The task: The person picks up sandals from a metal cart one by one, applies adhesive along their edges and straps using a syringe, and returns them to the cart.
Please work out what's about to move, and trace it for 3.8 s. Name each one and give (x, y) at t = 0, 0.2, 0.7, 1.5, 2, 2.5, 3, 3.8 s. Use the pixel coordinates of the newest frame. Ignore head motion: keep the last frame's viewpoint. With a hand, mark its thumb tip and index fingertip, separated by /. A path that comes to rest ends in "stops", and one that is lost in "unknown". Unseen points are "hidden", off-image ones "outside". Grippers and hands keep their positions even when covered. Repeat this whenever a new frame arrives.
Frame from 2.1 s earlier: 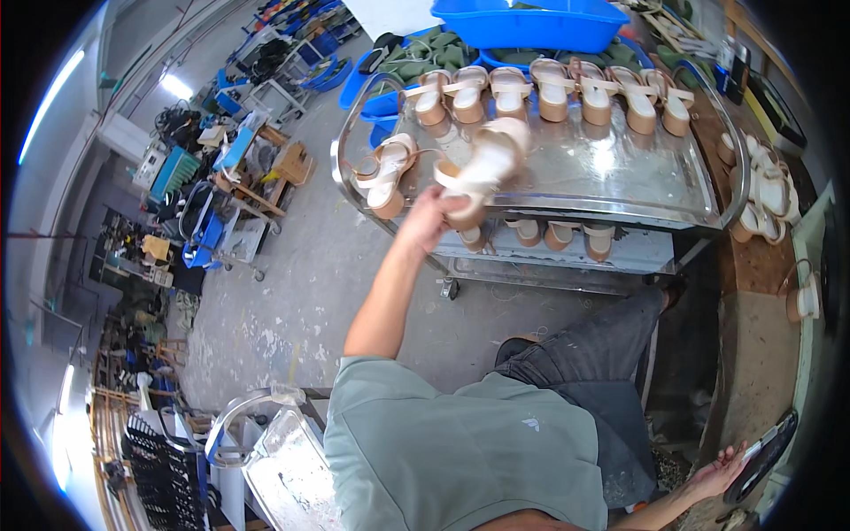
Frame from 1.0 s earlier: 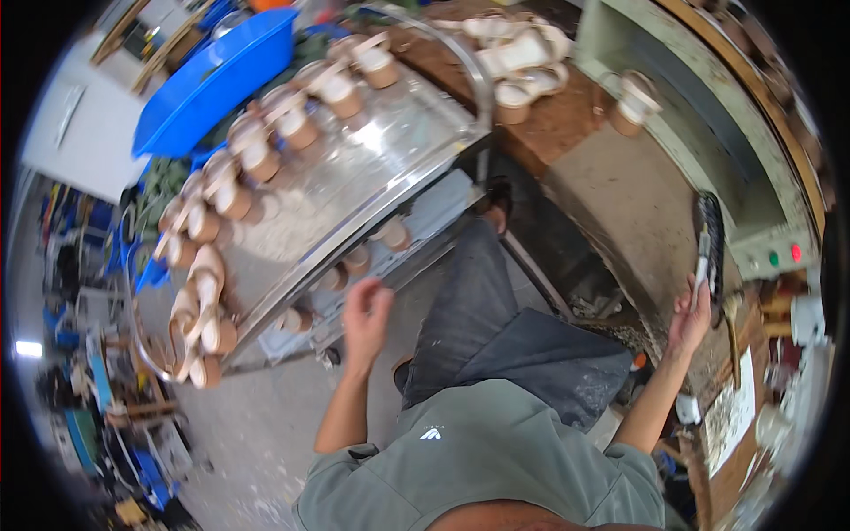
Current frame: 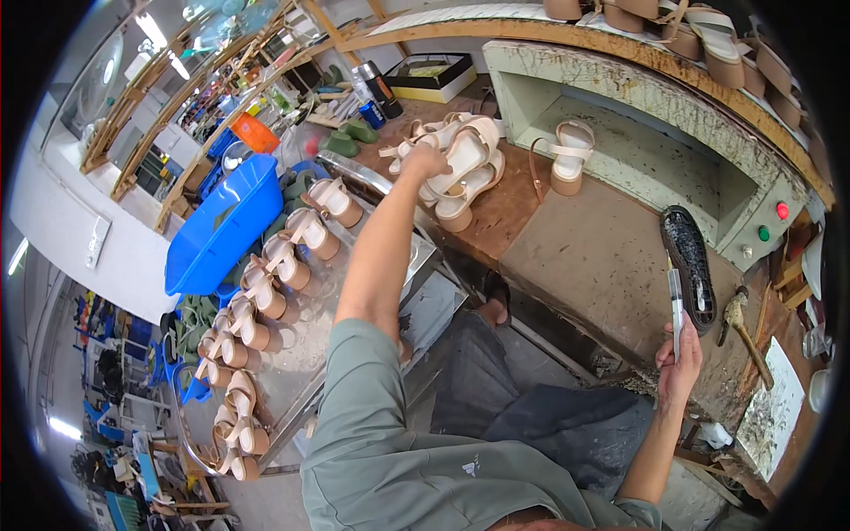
cream block-heel sandal with brown strap: (461, 155) (492, 166) (583, 317) (557, 305) (547, 299) stops
clear syringe with yellow needle hub: (676, 303) (685, 303) (640, 314) (653, 296) (708, 295) (623, 355) (620, 349) (623, 367)
left hand: (447, 167)/(431, 159) (487, 182)/(489, 182) (555, 382)/(581, 335) (570, 345)/(573, 330) (563, 337)/(567, 326) (572, 332)/(574, 324) (568, 335)/(575, 326) (563, 333)/(567, 324)
right hand: (689, 327)/(684, 310) (684, 335)/(691, 315) (619, 337)/(646, 318) (649, 319)/(663, 302) (710, 309)/(719, 288) (636, 372)/(647, 354) (633, 357)/(645, 345) (638, 374)/(651, 362)

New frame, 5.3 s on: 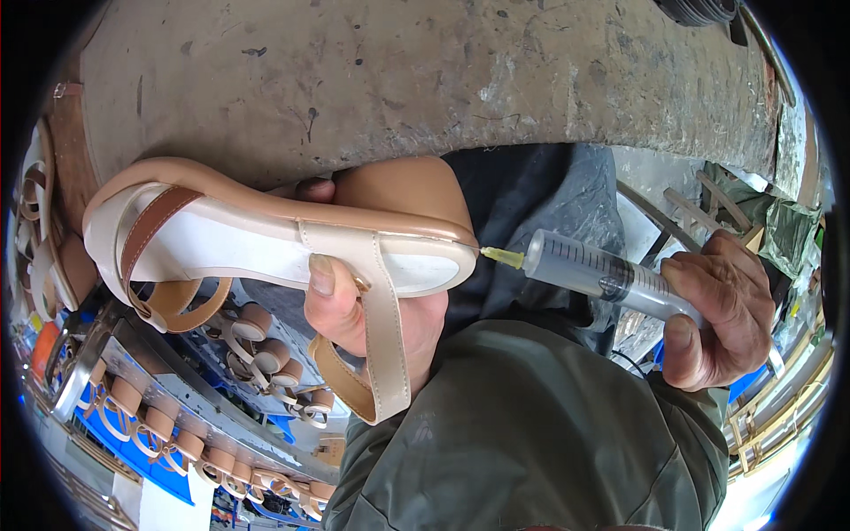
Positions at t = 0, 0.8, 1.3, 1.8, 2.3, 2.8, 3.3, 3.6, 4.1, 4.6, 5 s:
cream block-heel sandal with brown strap: (282, 242) (312, 248) (312, 378) (499, 401) (369, 217) (379, 199) (388, 219) (388, 222) (382, 222) (364, 223) (353, 226)
clear syringe with yellow needle hub: (608, 276) (579, 298) (709, 233) (731, 509) hidden hidden (527, 170) (531, 189) (587, 236) (597, 263) (579, 271)
left hand: (302, 288)/(313, 184) (303, 293)/(325, 201) (417, 460)/(390, 273) (429, 354)/(425, 301) (369, 251)/(367, 223) (369, 243)/(360, 214) (366, 263)/(361, 226) (366, 260)/(359, 224) (372, 258)/(362, 223) (388, 267)/(364, 223) (391, 278)/(360, 216)
right hand: (667, 319)/(679, 264) (621, 333)/(626, 298) (510, 422)/(704, 197) unknown

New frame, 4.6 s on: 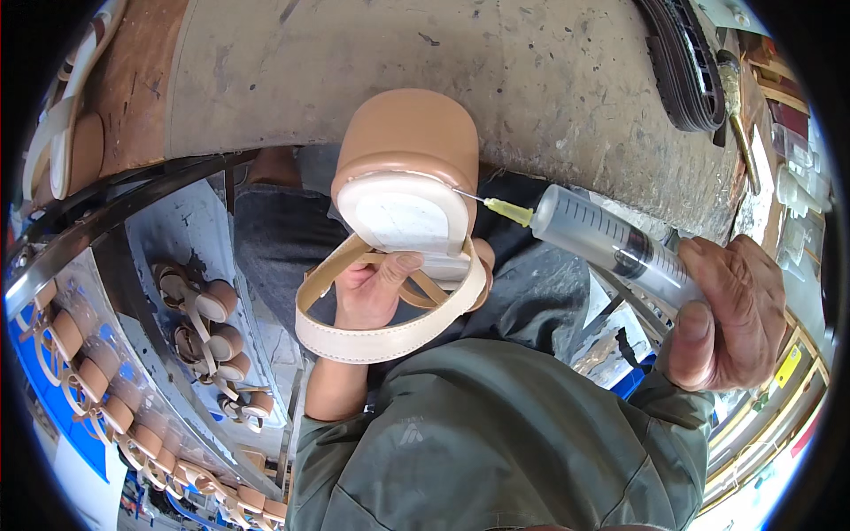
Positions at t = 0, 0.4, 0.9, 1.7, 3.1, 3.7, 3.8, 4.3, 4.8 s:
cream block-heel sandal with brown strap: (405, 216) (399, 214) (392, 218) (388, 222) (395, 225) (395, 240) (395, 246) (401, 251) (412, 254)
clear syringe with yellow needle hub: (622, 250) (606, 259) (589, 276) (582, 297) (591, 321) (596, 329) (598, 332) (598, 341) (608, 344)
left hand: (417, 259)/(403, 217) (423, 268)/(404, 209) (378, 270)/(403, 224) (410, 277)/(434, 231) (408, 280)/(423, 237) (406, 281)/(419, 229) (406, 281)/(424, 231) (393, 274)/(408, 226) (400, 271)/(411, 224)
right hand: (681, 300)/(700, 245) (670, 304)/(683, 253) (650, 319)/(659, 270) (638, 339)/(650, 291) (646, 349)/(654, 311) (646, 360)/(653, 321) (648, 365)/(654, 326) (650, 374)/(656, 337) (658, 376)/(665, 340)

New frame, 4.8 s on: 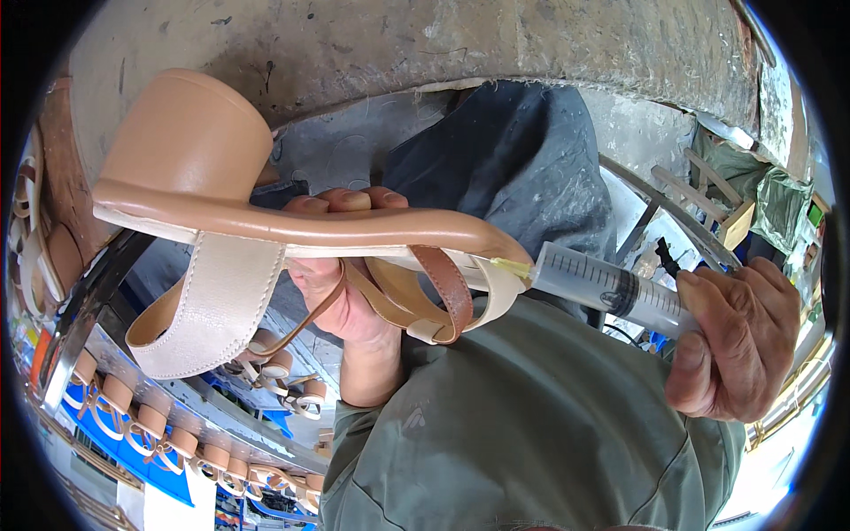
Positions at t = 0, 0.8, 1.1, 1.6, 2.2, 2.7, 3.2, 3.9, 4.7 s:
cream block-heel sandal with brown strap: (316, 236) (339, 240) (347, 236) (354, 223) (319, 241) (454, 346) (333, 190) (313, 194) (318, 189)
clear syringe with yellow needle hub: (614, 291) (634, 301) (641, 302) (645, 288) (650, 86) (629, 99) hidden (562, 46) (532, 56)
left hand: (306, 260)/(305, 204) (287, 262)/(300, 206) (280, 267)/(288, 191) (259, 241)/(274, 160) (254, 300)/(239, 209) (386, 349)/(383, 305) (307, 251)/(302, 233) (258, 242)/(235, 236) (260, 245)/(233, 244)
right hand: (691, 335)/(697, 279) (693, 333)/(702, 290) (695, 332)/(703, 295) (699, 324)/(705, 287) (597, 296)/(645, 192) (615, 349)/(683, 246) unknown

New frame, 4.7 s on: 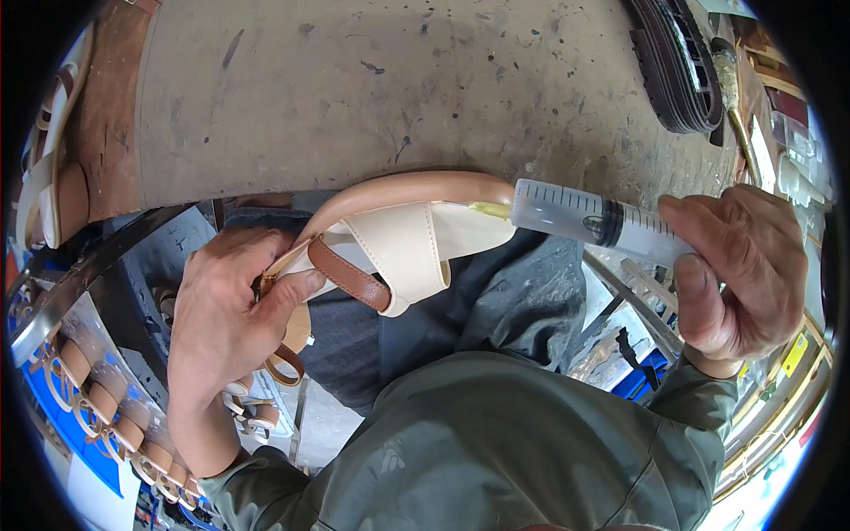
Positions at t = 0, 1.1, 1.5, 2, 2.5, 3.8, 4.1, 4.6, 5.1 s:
cream block-heel sandal with brown strap: (385, 246) (411, 248) (413, 252) (412, 252) (405, 257) (408, 261) (421, 257) (427, 259) (416, 276)
clear syringe with yellow needle hub: (602, 222) (635, 252) (638, 257) (632, 271) (630, 294) (620, 336) (618, 336) (613, 340) (629, 347)
left hand: (317, 278)/(287, 268) (382, 296)/(374, 287) (399, 302)/(398, 300) (418, 313)/(408, 278) (420, 324)/(405, 279) (434, 310)/(447, 280) (463, 308)/(491, 280) (477, 304)/(509, 266) (456, 275)/(503, 274)
right hand: (676, 269)/(680, 210) (695, 293)/(698, 252) (694, 298)/(694, 261) (688, 304)/(686, 268) (679, 321)/(684, 286) (656, 360)/(663, 330) (656, 364)/(661, 335) (652, 372)/(658, 343) (678, 376)/(686, 346)

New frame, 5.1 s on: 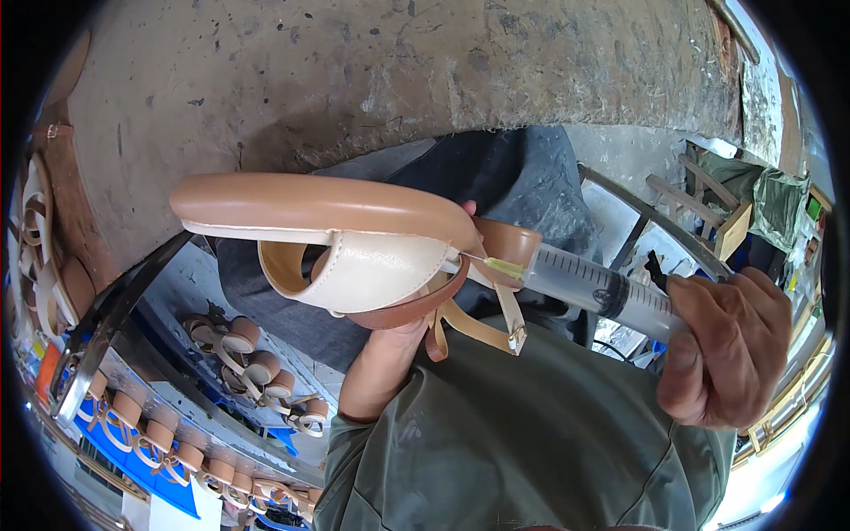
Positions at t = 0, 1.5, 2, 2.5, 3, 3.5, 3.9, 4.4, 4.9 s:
cream block-heel sandal with brown strap: (365, 252) (374, 211) (379, 214) (363, 207) (267, 465) (280, 479) (279, 488) stops
clear syringe with yellow needle hub: (604, 292) (611, 295) (608, 314) (623, 311) outside outside outside outside outside
cream block-heel sandal with ankle strap: (50, 259) (50, 259) (50, 259) (50, 259) (50, 259) (50, 259) (50, 259) (43, 253) (60, 171)
left hand: (385, 244)/(442, 228) (429, 264)/(453, 208) (385, 264)/(435, 210) (380, 260)/(422, 210) (290, 480)/(276, 459) (277, 479)/(279, 474) (309, 467)/(290, 450) (76, 281)/(71, 286) (59, 215)/(67, 230)
right hand: (684, 329)/(692, 281) (676, 335)/(682, 292) (666, 346)/(677, 308) (685, 337)/(690, 301) (593, 23)/outside outside outside outside outside

